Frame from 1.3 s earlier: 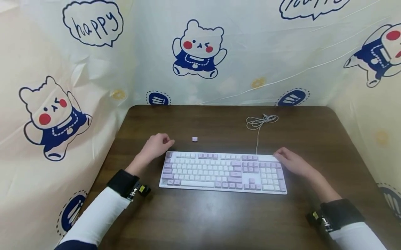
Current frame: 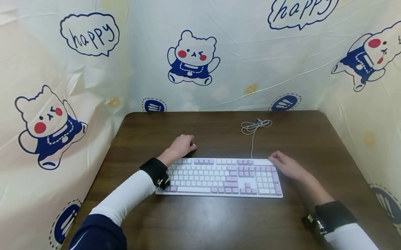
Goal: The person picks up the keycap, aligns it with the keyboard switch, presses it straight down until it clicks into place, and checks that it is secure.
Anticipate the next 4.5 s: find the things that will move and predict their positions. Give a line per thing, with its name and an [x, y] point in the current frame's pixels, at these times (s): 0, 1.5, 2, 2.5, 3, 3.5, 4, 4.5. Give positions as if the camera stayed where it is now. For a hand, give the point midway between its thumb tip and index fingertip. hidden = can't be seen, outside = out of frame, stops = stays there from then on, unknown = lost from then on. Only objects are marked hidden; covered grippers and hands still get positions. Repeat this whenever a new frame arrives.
small purple keycap: hidden [164, 178] [160, 185] stops
left hand: [189, 147] [159, 180] [154, 188] [154, 191] [155, 189] [153, 187] [151, 184] [153, 183]

